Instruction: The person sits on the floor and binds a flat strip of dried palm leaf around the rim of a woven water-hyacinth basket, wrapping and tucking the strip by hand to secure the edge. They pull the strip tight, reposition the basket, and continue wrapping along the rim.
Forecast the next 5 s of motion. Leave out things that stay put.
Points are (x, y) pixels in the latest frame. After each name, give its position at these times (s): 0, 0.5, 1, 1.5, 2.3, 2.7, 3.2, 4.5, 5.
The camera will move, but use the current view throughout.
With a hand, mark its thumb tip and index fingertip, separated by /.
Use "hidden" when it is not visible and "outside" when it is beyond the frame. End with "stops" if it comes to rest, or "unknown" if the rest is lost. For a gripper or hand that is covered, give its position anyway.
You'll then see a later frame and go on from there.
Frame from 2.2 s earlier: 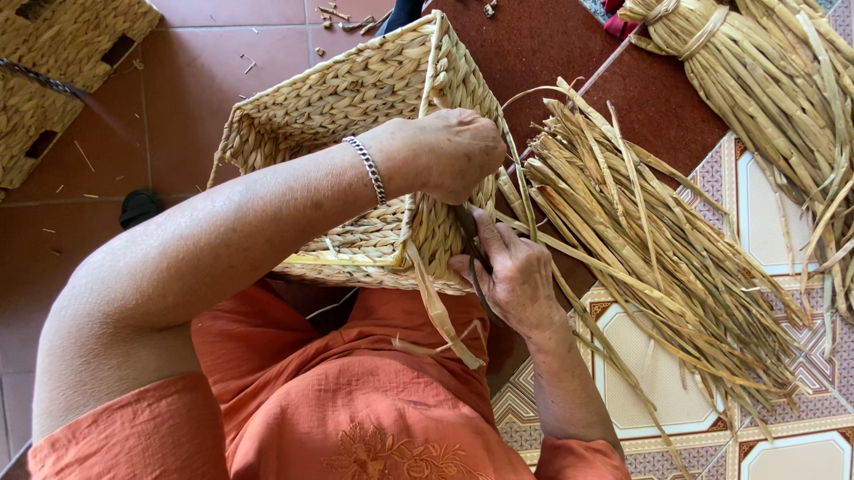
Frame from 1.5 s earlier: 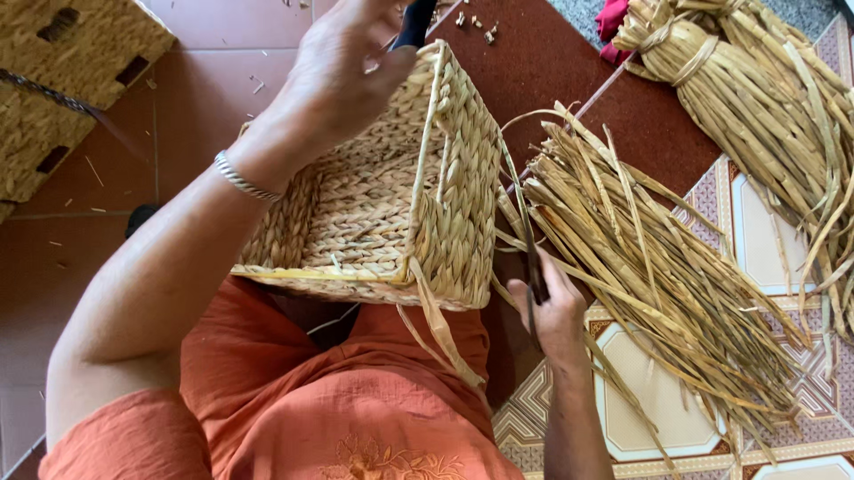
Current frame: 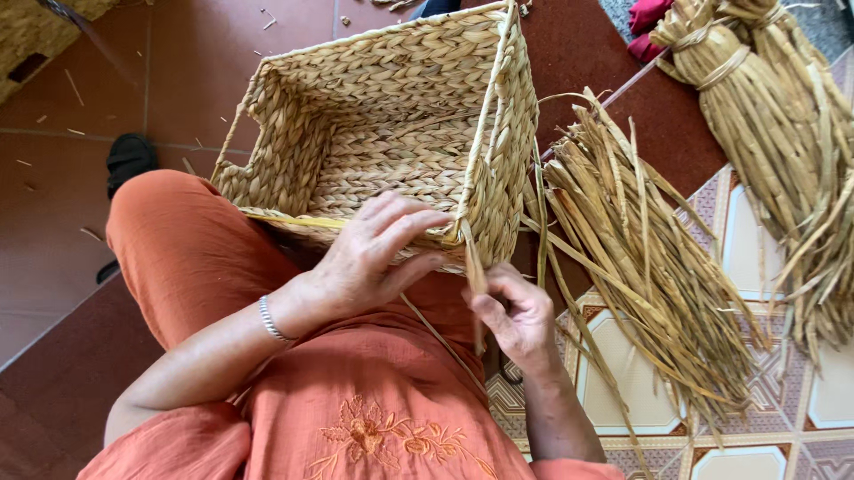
woven water-hyacinth basket: (380, 140) (338, 135) (349, 143) (354, 136) (352, 136) (350, 134) (353, 137) (354, 134) (343, 126)
flat dried palm leaf strip: (475, 280) (421, 346) (288, 137) (314, 151) (364, 187) (388, 172) (381, 179) (393, 171) (493, 270)
left hand: (439, 260)/(443, 214) (415, 246)/(418, 204) (204, 76)/(186, 39) (215, 81)/(197, 70) (403, 221)/(419, 209) (415, 234)/(431, 212) (415, 241)/(425, 218) (407, 218)/(418, 201) (404, 239)/(404, 224)
right hand: (480, 306)/(476, 304) (467, 305)/(435, 306) (426, 251)/(455, 228) (447, 233)/(466, 225) (445, 235)/(463, 226) (442, 236)/(462, 226) (440, 238)/(457, 230) (468, 249)/(468, 249) (610, 315)/(613, 320)

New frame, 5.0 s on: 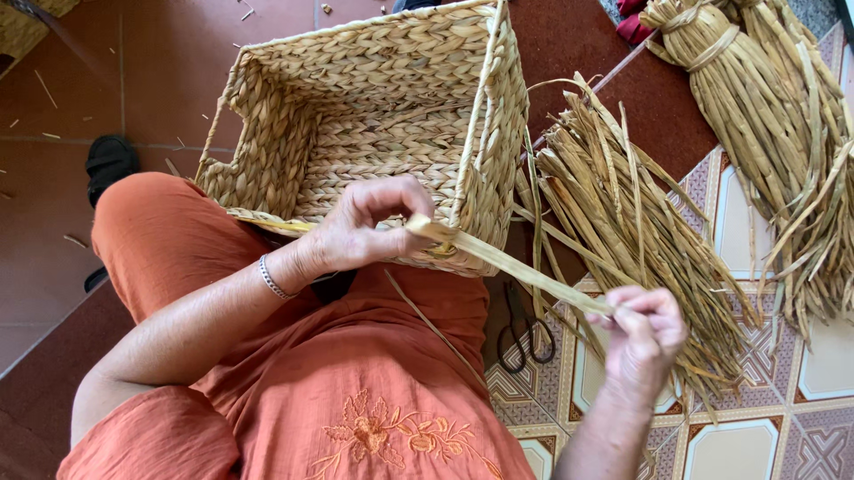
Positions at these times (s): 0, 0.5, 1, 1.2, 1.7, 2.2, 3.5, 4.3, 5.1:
woven water-hyacinth basket: (370, 136) (382, 148) (372, 140) (370, 139) (370, 148) (381, 144) (346, 164) (330, 178) (333, 191)
flat dried palm leaf strip: (514, 269) (502, 271) (485, 300) (482, 304) (463, 320) (385, 213) (271, 48) outside outside
left hand: (426, 244)/(427, 229) (449, 272)/(437, 245) (445, 274)/(440, 236) (445, 273)/(440, 237) (445, 274)/(434, 237) (405, 203)/(418, 203) (288, 25)/(329, 20) outside outside
right hand: (625, 306)/(629, 311) (546, 288)/(559, 261) (473, 292)/(492, 310) (476, 300)/(491, 321) (457, 338)/(472, 346) (429, 280)/(489, 222) (470, 18)/outside (450, 4)/outside (437, 19)/(455, 9)

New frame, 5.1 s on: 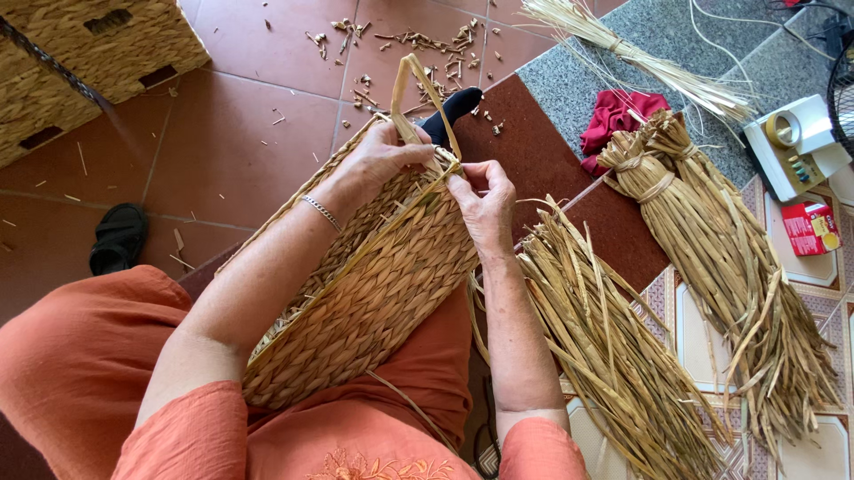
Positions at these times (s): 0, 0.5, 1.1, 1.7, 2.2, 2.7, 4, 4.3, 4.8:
flat dried palm leaf strip: (414, 80) (414, 85) (435, 138) (466, 243) (453, 261) (460, 274) (371, 129) (369, 85) (385, 105)
left hand: (450, 139)/(442, 131) (456, 157)/(449, 146) (455, 180)/(456, 146) (448, 184)/(456, 154) (446, 189)/(450, 176) (456, 184)/(443, 181) (421, 131)/(433, 144) (402, 73)/(394, 62) (382, 98)/(371, 35)
right hand: (447, 170)/(458, 165) (443, 175)/(452, 167) (463, 203)/(467, 210) (506, 329)/(507, 339) (462, 360)/(468, 357) (452, 237)/(456, 263) (452, 177)/(456, 165) (441, 158)/(452, 166) (450, 172)/(462, 168)

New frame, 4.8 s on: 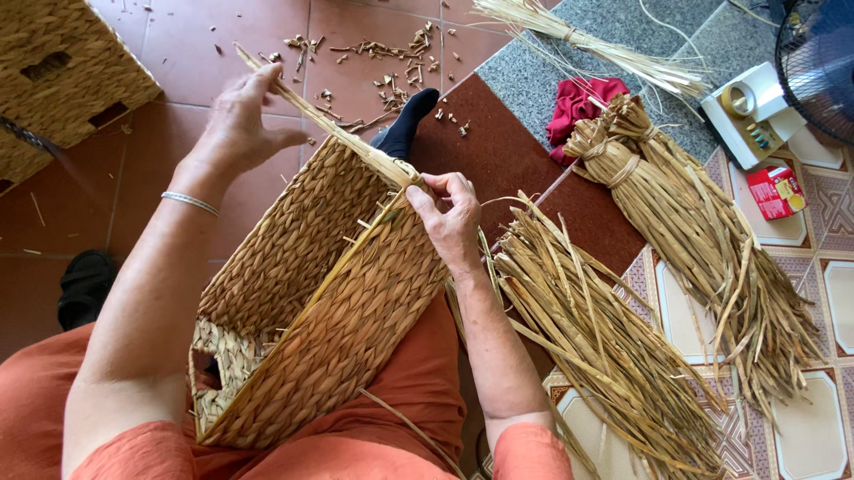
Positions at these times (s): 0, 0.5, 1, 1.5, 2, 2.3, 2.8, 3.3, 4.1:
flat dried palm leaf strip: (327, 123) (353, 138) (361, 146) (364, 146) (373, 160) (395, 175) (404, 260) (403, 273) (413, 288)
left hand: (323, 115)/(300, 48) (337, 113)/(363, 146) (399, 168)/(400, 156) (403, 171)/(407, 157) (406, 182)/(410, 180) (400, 190)/(401, 176) (398, 193)/(403, 169) (393, 190)/(394, 203) (402, 199)/(394, 184)
right hand: (408, 185)/(421, 179) (404, 188)/(416, 180) (400, 187)/(423, 180) (396, 193)/(405, 185) (400, 201)/(411, 206) (423, 237)/(424, 240) (428, 351)/(431, 351) (427, 345)/(428, 317) (405, 286)/(415, 309)

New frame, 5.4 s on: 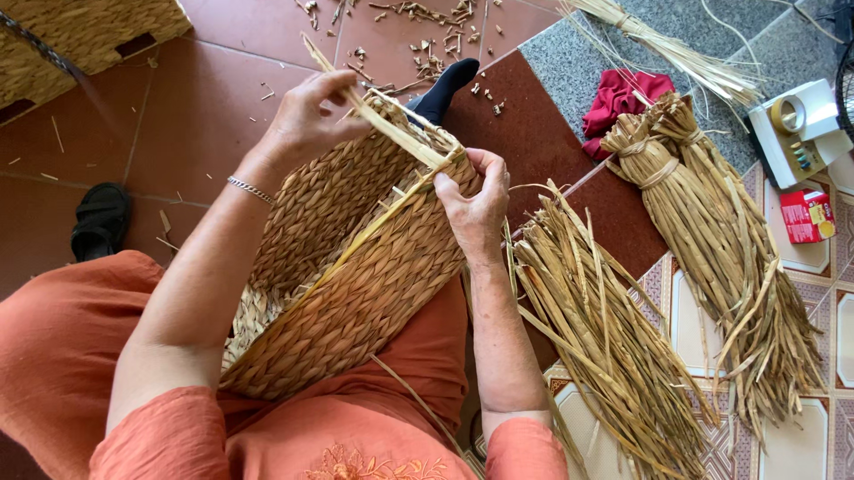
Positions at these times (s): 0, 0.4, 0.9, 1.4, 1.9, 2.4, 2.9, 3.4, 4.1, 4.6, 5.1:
woven water-hyacinth basket: (350, 256) (343, 256) (342, 256) (344, 254) (351, 251) (355, 245) (364, 247) (367, 239) (357, 250) (349, 245) (349, 245)
flat dried palm leaf strip: (380, 117) (390, 127) (400, 132) (406, 127) (405, 133) (431, 198) (437, 249) (438, 260) (437, 262) (341, 134) (370, 141)
left hand: (377, 120)/(369, 61) (367, 94)/(394, 115) (434, 155)/(436, 140) (436, 162)/(436, 144) (443, 159)/(444, 159) (440, 162)/(438, 147) (440, 173)/(442, 175) (444, 181)/(441, 178) (418, 211)/(440, 166) (407, 154)/(418, 164) (360, 121)/(300, 62)
right hand: (439, 172)/(467, 152) (431, 173)/(460, 151) (431, 176)/(465, 153) (429, 180)/(446, 176) (427, 185)/(442, 182) (445, 260)/(450, 265) (441, 326)/(443, 323) (433, 240)/(432, 263) (438, 264)/(437, 287) (448, 176)/(471, 142) (427, 185)/(460, 143)

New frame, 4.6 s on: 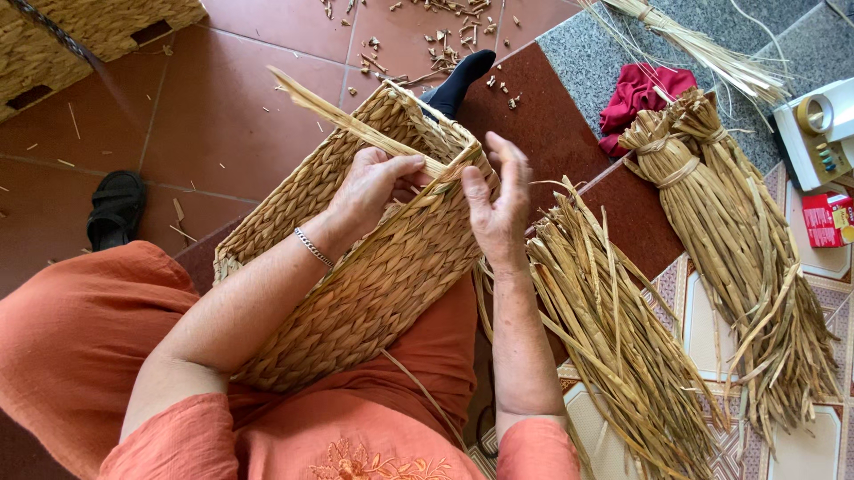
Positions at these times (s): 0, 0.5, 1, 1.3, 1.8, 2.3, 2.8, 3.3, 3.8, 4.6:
flat dried palm leaf strip: (358, 125) (387, 133) (393, 136) (402, 138) (401, 138) (409, 131) (407, 136) (409, 140) (431, 199) (438, 243)
left hand: (425, 148)/(436, 158) (377, 112)/(317, 49) (375, 109)/(379, 115) (410, 132)/(418, 141) (425, 161)/(426, 140) (438, 167)/(442, 149) (435, 168)/(441, 145) (433, 166)/(441, 149) (436, 162)/(443, 155) (425, 195)/(429, 175)
right hand: (468, 171)/(492, 136) (444, 180)/(480, 137) (436, 188)/(481, 137) (435, 188)/(483, 135) (429, 188)/(469, 156) (428, 184)/(441, 181) (429, 191)/(440, 179) (425, 193)/(441, 184) (462, 250)/(465, 257) (435, 255)/(439, 274)

